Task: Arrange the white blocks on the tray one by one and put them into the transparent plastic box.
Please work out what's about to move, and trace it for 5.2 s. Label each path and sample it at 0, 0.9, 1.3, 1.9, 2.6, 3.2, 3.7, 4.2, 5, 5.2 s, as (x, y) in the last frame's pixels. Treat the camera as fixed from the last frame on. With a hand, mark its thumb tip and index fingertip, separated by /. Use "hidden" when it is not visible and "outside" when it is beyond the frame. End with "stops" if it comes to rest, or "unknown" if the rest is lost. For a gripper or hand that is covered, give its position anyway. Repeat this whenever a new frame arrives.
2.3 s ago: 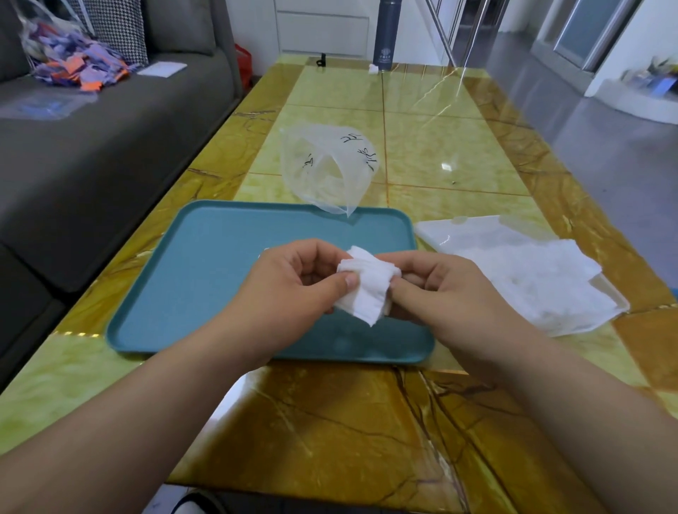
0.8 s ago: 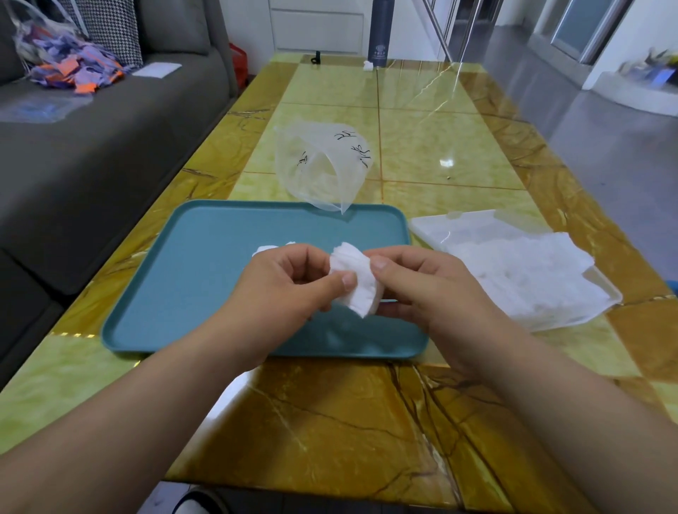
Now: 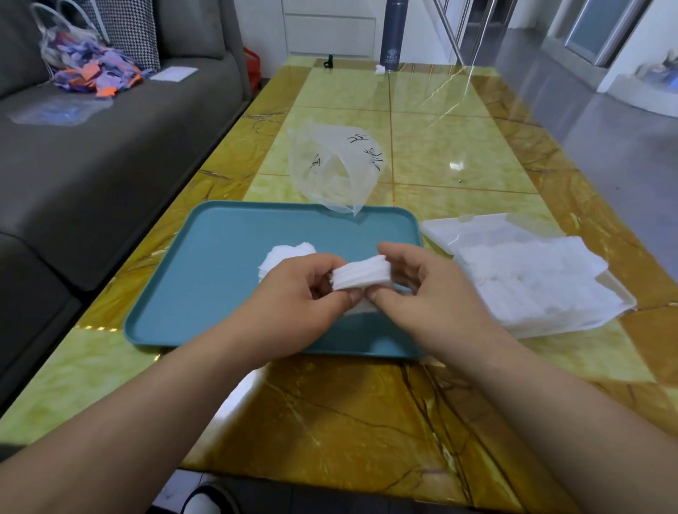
stack of white cotton pads: (361, 276) (661, 259) (645, 265) (605, 271) (592, 282) hidden hidden hidden hidden hidden
stack of white cotton pads: (284, 259) (284, 259) (284, 259) (284, 259) (284, 259) (284, 259) (284, 259) (297, 265) (344, 285) (357, 287)
left hand: (356, 290)/(360, 290) (621, 301)/(627, 281) (609, 317)/(602, 291) (585, 331)/(553, 317) (579, 306)/(563, 313) (564, 303)/(565, 305) (512, 289)/(522, 292) (284, 256)/(277, 236) (340, 298)/(337, 290) (347, 303)/(360, 270)
right hand: (371, 288)/(378, 245) (660, 265)/(654, 275) (627, 275)/(663, 300) (608, 270)/(613, 264) (591, 295)/(616, 304) (588, 296)/(595, 303) (549, 259)/(526, 255) (329, 302)/(328, 280) (357, 286)/(349, 277) (370, 273)/(365, 274)

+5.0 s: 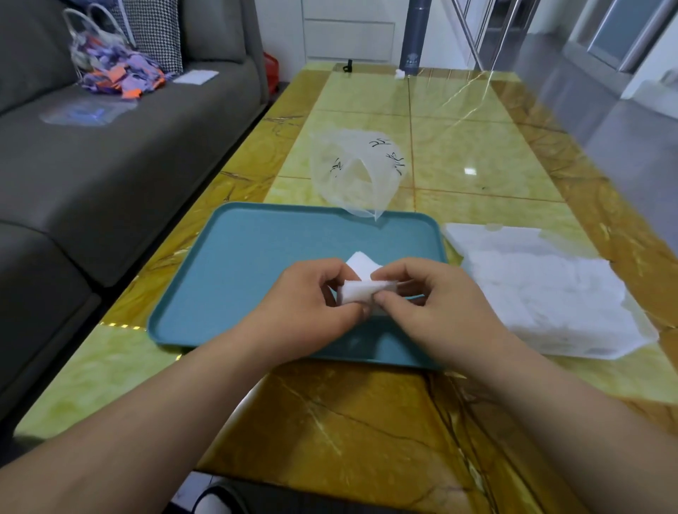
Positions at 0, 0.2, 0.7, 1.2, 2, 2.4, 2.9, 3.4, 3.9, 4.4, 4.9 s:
stack of white cotton pads: (366, 291) (380, 294) (389, 279) (396, 276) (405, 276) (387, 284) (379, 286) (388, 284) (392, 281) (394, 275) (386, 275)
left hand: (363, 305)/(359, 297) (370, 310)/(384, 277) (359, 310)/(364, 280) (328, 293)/(333, 284) (351, 302)/(355, 279) (364, 288)/(363, 282) (372, 288)/(366, 285) (368, 306)/(371, 260) (374, 309)/(378, 275) (356, 285)/(363, 292) (369, 280)/(372, 279)
right hand: (381, 294)/(373, 285) (394, 281)/(389, 281) (415, 263)/(415, 267) (414, 266)/(408, 251) (421, 268)/(412, 255) (408, 273)/(402, 262) (397, 276)/(381, 268) (398, 272)/(395, 269) (406, 266)/(402, 266) (414, 258)/(409, 253) (417, 263)/(392, 256)

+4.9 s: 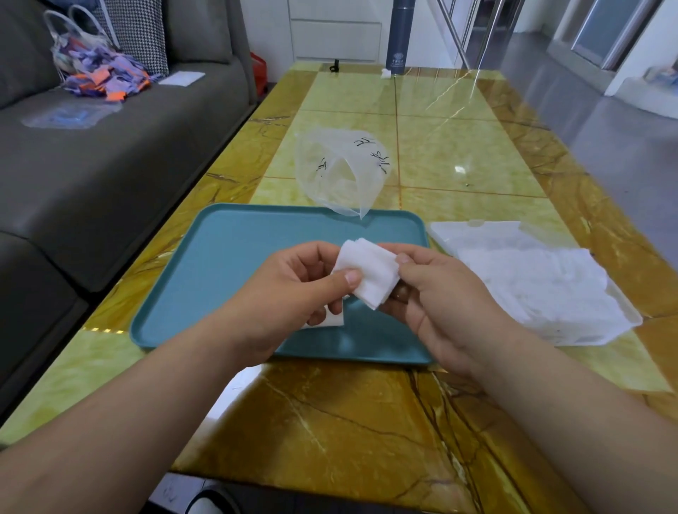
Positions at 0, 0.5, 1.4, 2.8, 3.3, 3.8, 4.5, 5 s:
stack of white cotton pads: (367, 271) (370, 282) (352, 298) (396, 278) (389, 272) (364, 286) (353, 284) (354, 285)
small bunch of white cotton pads: (340, 262) (340, 262) (340, 262) (347, 323) (333, 291) (351, 299) hidden hidden
left hand: (350, 277)/(353, 276) (321, 286)/(314, 268) (342, 298)/(338, 287) (340, 318)/(337, 302) (327, 286)/(328, 274) (346, 292)/(351, 274) (341, 280)/(324, 278) (336, 280)/(319, 279)
right hand: (398, 259)/(373, 253) (375, 280)/(368, 271) (368, 289)/(351, 277) (404, 274)/(399, 267) (396, 268)/(392, 257) (378, 289)/(357, 268) (374, 283)/(358, 264) (379, 284)/(361, 263)

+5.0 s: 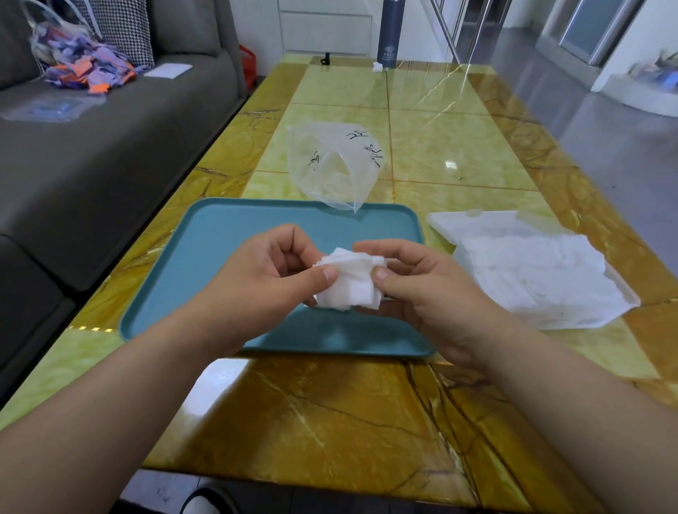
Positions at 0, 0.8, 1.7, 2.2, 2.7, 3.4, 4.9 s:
stack of white cotton pads: (350, 279) (358, 276) (380, 274) (358, 290) (357, 291) (458, 240) (621, 241)
left hand: (332, 273)/(314, 273) (343, 266)/(337, 262) (329, 289)/(331, 289) (352, 310)/(342, 298) (352, 311)/(342, 298) (452, 264)/(448, 246) (576, 277)/(568, 287)
right hand: (374, 277)/(357, 257) (372, 272)/(361, 257) (384, 273)/(385, 248) (370, 291)/(353, 269) (372, 301)/(349, 273) (466, 265)/(459, 236) (623, 236)/(621, 247)

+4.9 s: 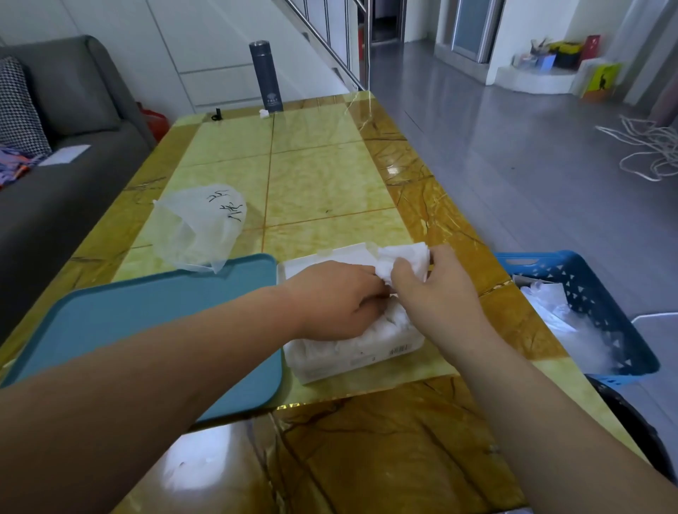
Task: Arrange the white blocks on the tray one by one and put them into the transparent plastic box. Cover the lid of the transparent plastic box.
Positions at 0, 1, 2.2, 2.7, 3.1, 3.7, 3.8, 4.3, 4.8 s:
stack of white cotton pads: (404, 261) (382, 272) hidden hidden hidden hidden hidden hidden hidden
transparent plastic box with lid: (355, 334) (355, 334) (355, 334) (318, 319) (320, 303) (337, 311) (335, 310) (331, 308) (322, 306)
left hand: (382, 299)/(389, 304) (380, 320)/(374, 303) (349, 310)/(358, 299) (282, 295)/(269, 277) (302, 296)/(284, 279) (288, 296)/(283, 254) (285, 299)/(280, 264) (281, 305)/(273, 269) (296, 338)/(296, 289)
right hand: (400, 257)/(409, 264) (374, 275)/(381, 267) (373, 285)/(388, 306) (323, 316)/(353, 278) (334, 300)/(354, 260) (366, 307)/(380, 239) (368, 305)/(378, 253) (342, 338)/(367, 269) (344, 326)/(339, 293)

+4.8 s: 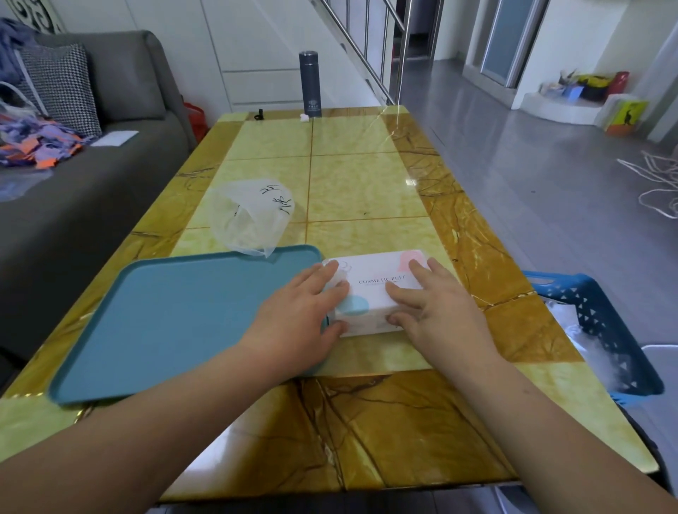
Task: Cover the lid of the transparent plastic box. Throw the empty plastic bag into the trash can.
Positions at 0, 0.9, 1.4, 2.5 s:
transparent plastic box with lid: (374, 291) (379, 263) stops
clear plastic bag with black writing: (251, 216) (251, 216) (287, 236) (599, 281)
left hand: (347, 316)/(348, 275) (281, 265)/(276, 240) (257, 250)/(256, 207) (608, 288)/(633, 281)
right hand: (388, 311)/(385, 283) (326, 299)/(307, 262) (282, 289)/(296, 211) (640, 341)/(657, 276)

